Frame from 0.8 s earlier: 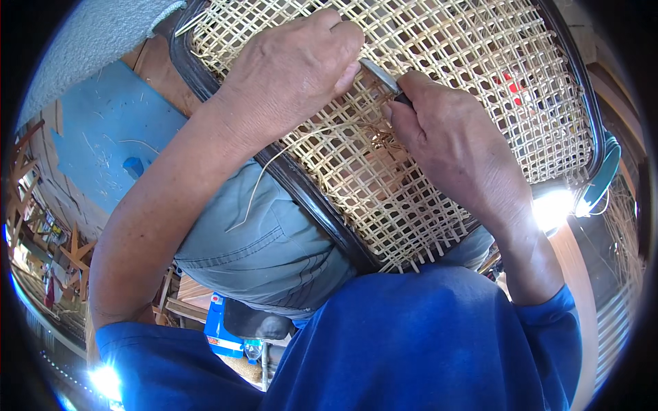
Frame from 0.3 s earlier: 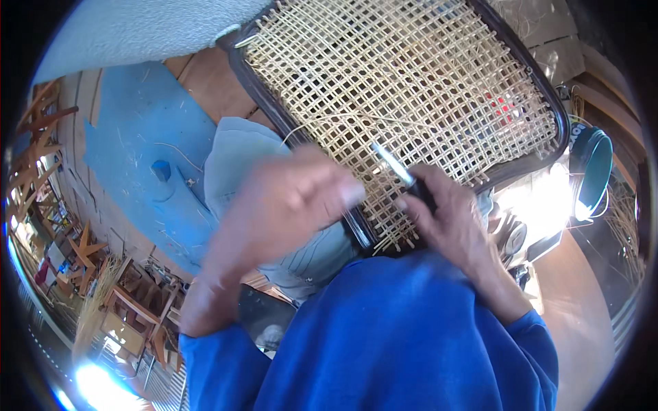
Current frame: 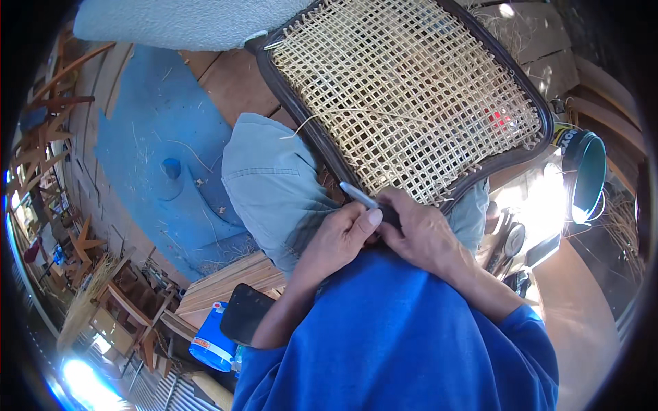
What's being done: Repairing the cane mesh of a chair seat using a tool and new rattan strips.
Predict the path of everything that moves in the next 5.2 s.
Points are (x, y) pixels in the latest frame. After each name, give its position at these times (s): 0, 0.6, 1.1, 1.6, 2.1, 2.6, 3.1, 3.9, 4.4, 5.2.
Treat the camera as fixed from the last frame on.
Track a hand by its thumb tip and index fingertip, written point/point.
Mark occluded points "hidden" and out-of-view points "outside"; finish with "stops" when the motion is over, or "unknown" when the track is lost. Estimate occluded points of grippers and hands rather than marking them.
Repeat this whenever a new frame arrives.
black-handled metal blade tool: (374, 204) (300, 176) (289, 155) (333, 128) (425, 113) hidden hidden hidden hidden (379, 109)
thin rattan strip: (347, 111) (343, 106) (326, 105) (381, 94) (477, 86) (434, 119) (425, 119) (416, 120) (419, 115) (402, 107)
left hand: (382, 216)/(379, 224) (273, 150)/(308, 152) (260, 126)/(287, 136) (330, 112)/(340, 120) (427, 124)/(419, 134) (394, 124)/(390, 120) (400, 130)/(395, 127) (383, 116)/(373, 117) (395, 113)/(383, 111) (360, 117)/(356, 115)
right hand: (382, 227)/(384, 194) (377, 115)/(371, 104) (362, 112)/(350, 98) (432, 81)/(429, 85) (466, 88)/(457, 85) (439, 106)/(442, 106) (429, 109)/(436, 109) (422, 95)/(426, 94) (428, 91)/(434, 89) (424, 109)/(415, 98)

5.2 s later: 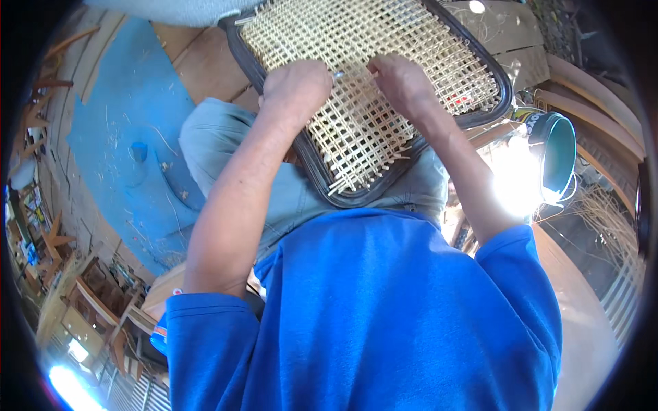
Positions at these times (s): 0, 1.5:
thin rattan strip: (357, 71) (370, 81)
right hand: (380, 77)/(373, 67) (391, 78)/(401, 78)

